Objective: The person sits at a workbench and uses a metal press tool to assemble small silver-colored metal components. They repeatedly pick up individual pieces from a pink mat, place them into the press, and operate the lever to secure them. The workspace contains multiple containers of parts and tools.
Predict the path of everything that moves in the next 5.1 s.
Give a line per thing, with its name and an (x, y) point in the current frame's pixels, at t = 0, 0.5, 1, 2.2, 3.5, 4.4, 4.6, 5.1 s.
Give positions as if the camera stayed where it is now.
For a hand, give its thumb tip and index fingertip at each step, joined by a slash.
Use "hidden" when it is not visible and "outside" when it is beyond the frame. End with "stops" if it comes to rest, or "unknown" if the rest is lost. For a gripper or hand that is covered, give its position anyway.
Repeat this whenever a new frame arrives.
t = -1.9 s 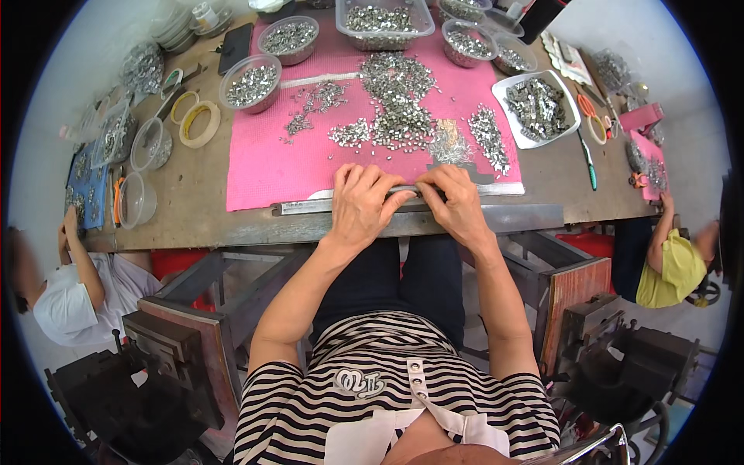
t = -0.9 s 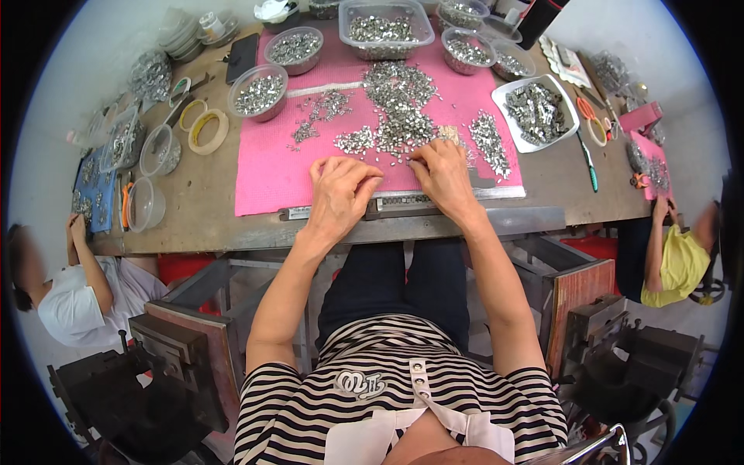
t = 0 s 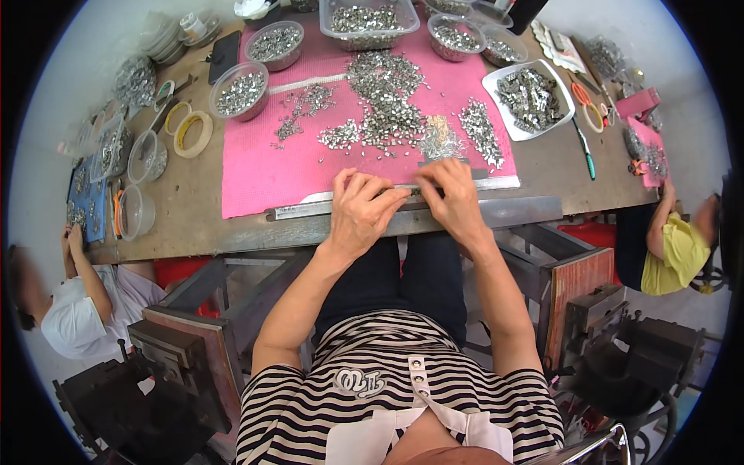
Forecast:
left hand: (401, 201)/(403, 190) (400, 193)/(400, 184) (404, 193)/(400, 187) (410, 190)/(403, 181) (399, 177)/(393, 168) (375, 159)/(376, 154) (378, 165)/(376, 158) (373, 168)/(370, 165)
right hand: (418, 182)/(419, 175) (419, 171)/(421, 168) (414, 176)/(415, 170) (429, 194)/(429, 186) (428, 187)/(430, 180) (425, 186)/(426, 182) (424, 187)/(426, 182) (436, 181)/(434, 177)

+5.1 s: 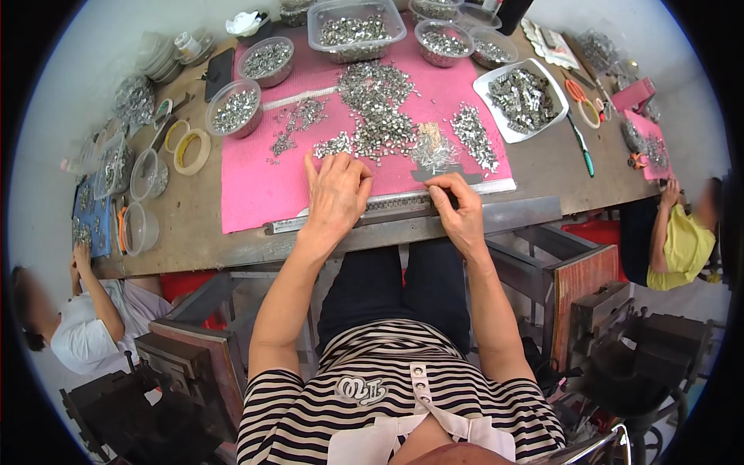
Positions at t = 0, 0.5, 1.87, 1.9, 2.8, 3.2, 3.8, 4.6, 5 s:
left hand: (368, 178)/(365, 175) (417, 200)/(414, 194) (477, 399)/(481, 391) (476, 400)/(479, 391) (485, 386)/(486, 378) (483, 386)/(483, 378) (497, 389)/(512, 389) (364, 166)/(366, 160) (376, 172)/(381, 145)
right hand: (431, 188)/(429, 184) (443, 182)/(441, 177) (496, 235)/(500, 233) (498, 240)/(502, 238) (521, 237)/(521, 231) (518, 241)/(517, 234) (620, 266)/(622, 241) (393, 160)/(388, 148) (393, 164)/(386, 152)

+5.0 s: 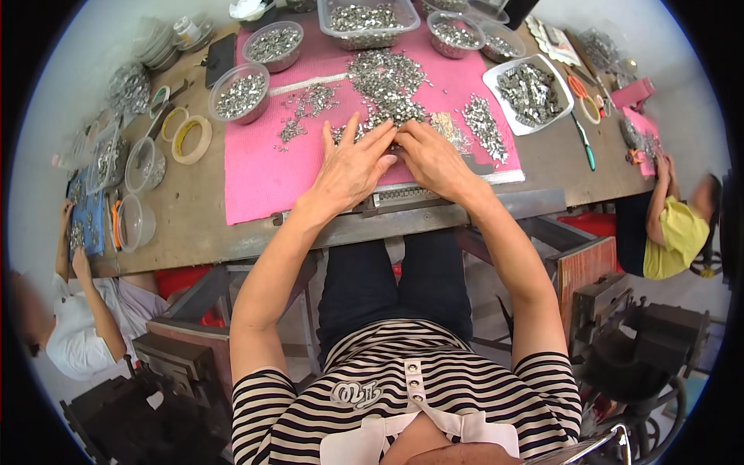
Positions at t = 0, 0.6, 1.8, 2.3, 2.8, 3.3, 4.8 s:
left hand: (387, 162)/(392, 135) (386, 160)/(382, 154) (386, 201)/(385, 193) (388, 157)/(390, 151) (376, 164)/(374, 160) (375, 172)/(373, 167) (309, 222)/(288, 201)
right hand: (404, 154)/(397, 142) (410, 154)/(404, 146) (404, 196)/(403, 190) (403, 163)/(404, 157) (390, 198)/(392, 192) (435, 177)/(434, 171) (457, 179)/(458, 169)

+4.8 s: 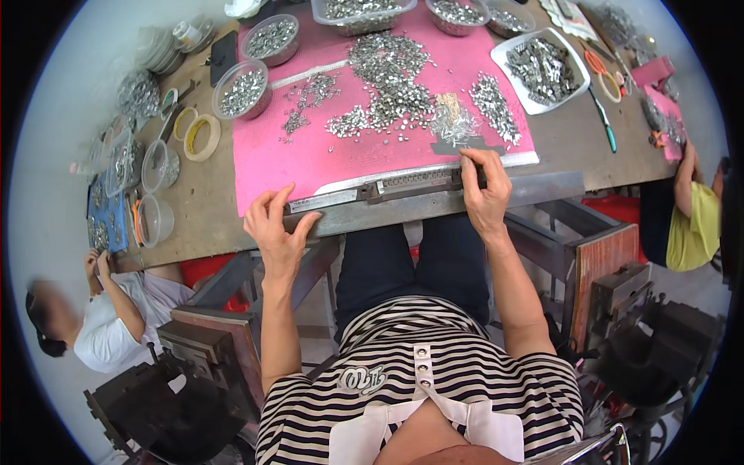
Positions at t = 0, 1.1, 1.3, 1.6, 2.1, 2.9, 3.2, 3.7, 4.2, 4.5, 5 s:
long sliding metal assembly jig: (386, 188) (415, 185) (418, 193) (419, 191) (410, 196) (409, 193) stops
left hand: (317, 210)/(295, 191) (411, 192)/(413, 171) (414, 204)/(413, 191) (413, 196)/(410, 180) (413, 68)/(406, 60) (417, 70)/(412, 67) (412, 64)/(408, 63) (412, 152)/(411, 150) (410, 157)/(408, 152) stops
right hand: (465, 161)/(465, 151) (468, 190)/(467, 178) (470, 208)/(469, 203) (472, 121)/(473, 114) (442, 78)/(448, 74) (448, 184)/(452, 180) (446, 183)/(450, 181) (453, 165)/(453, 160) (422, 74)/(430, 72) (439, 129)/(445, 125) (442, 183)/(445, 180)

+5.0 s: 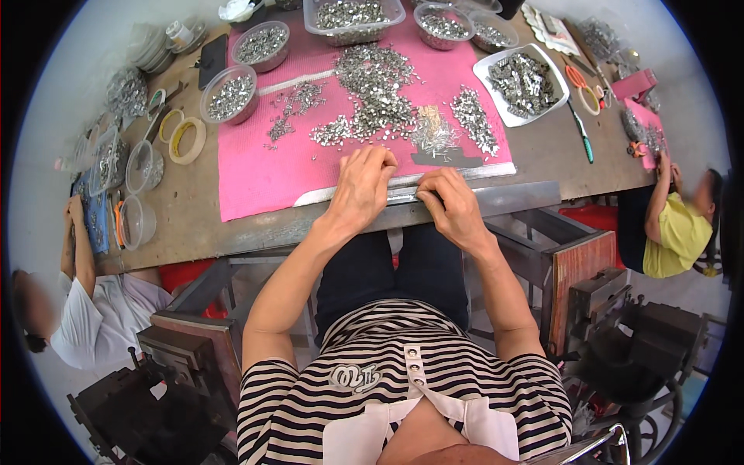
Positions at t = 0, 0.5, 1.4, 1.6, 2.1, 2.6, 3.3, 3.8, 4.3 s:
long sliding metal assembly jig: (393, 199) (392, 200) (396, 202) (397, 199) (397, 200) (397, 200) (399, 198) (410, 199) (408, 199)
left hand: (389, 171)/(390, 165) (405, 193)/(405, 187) (413, 200)/(411, 186) (405, 207)/(403, 183) (400, 204)/(397, 184) (400, 203)/(398, 183) (401, 203)/(400, 183) (423, 160)/(434, 149) (410, 162)/(411, 153)
right hand: (422, 193)/(425, 190) (420, 197)/(423, 191) (433, 107)/(430, 102) (415, 84)/(414, 81) (420, 99)/(421, 94) (414, 198)/(418, 190) (427, 197)/(421, 186) (460, 173)/(459, 163) (459, 172)/(457, 163)

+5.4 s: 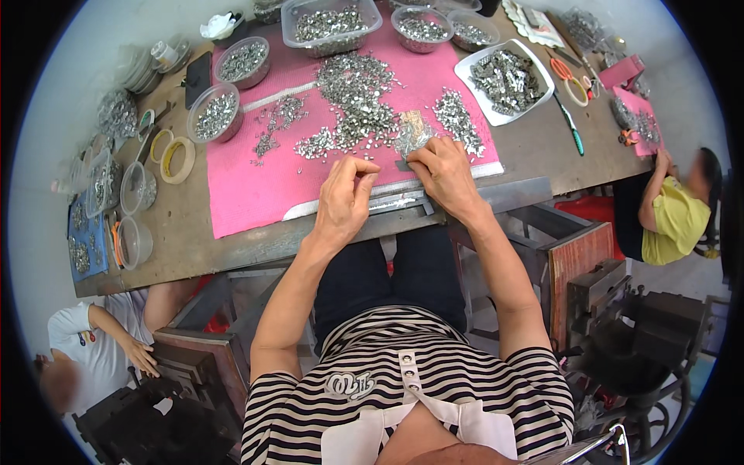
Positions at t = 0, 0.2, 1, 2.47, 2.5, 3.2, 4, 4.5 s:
left hand: (373, 175)/(371, 167) (380, 188)/(378, 181) (386, 198)/(386, 193) (393, 211)/(390, 191) (391, 212)/(388, 191) (387, 213)/(386, 190) (367, 198)/(368, 178) (278, 147)/(276, 127)
right hand: (412, 164)/(413, 160) (413, 167)/(415, 164) (411, 196)/(416, 193) (416, 160)/(416, 156) (416, 159)/(416, 156) (406, 197)/(409, 194) (412, 200)/(408, 195) (314, 118)/(312, 108)

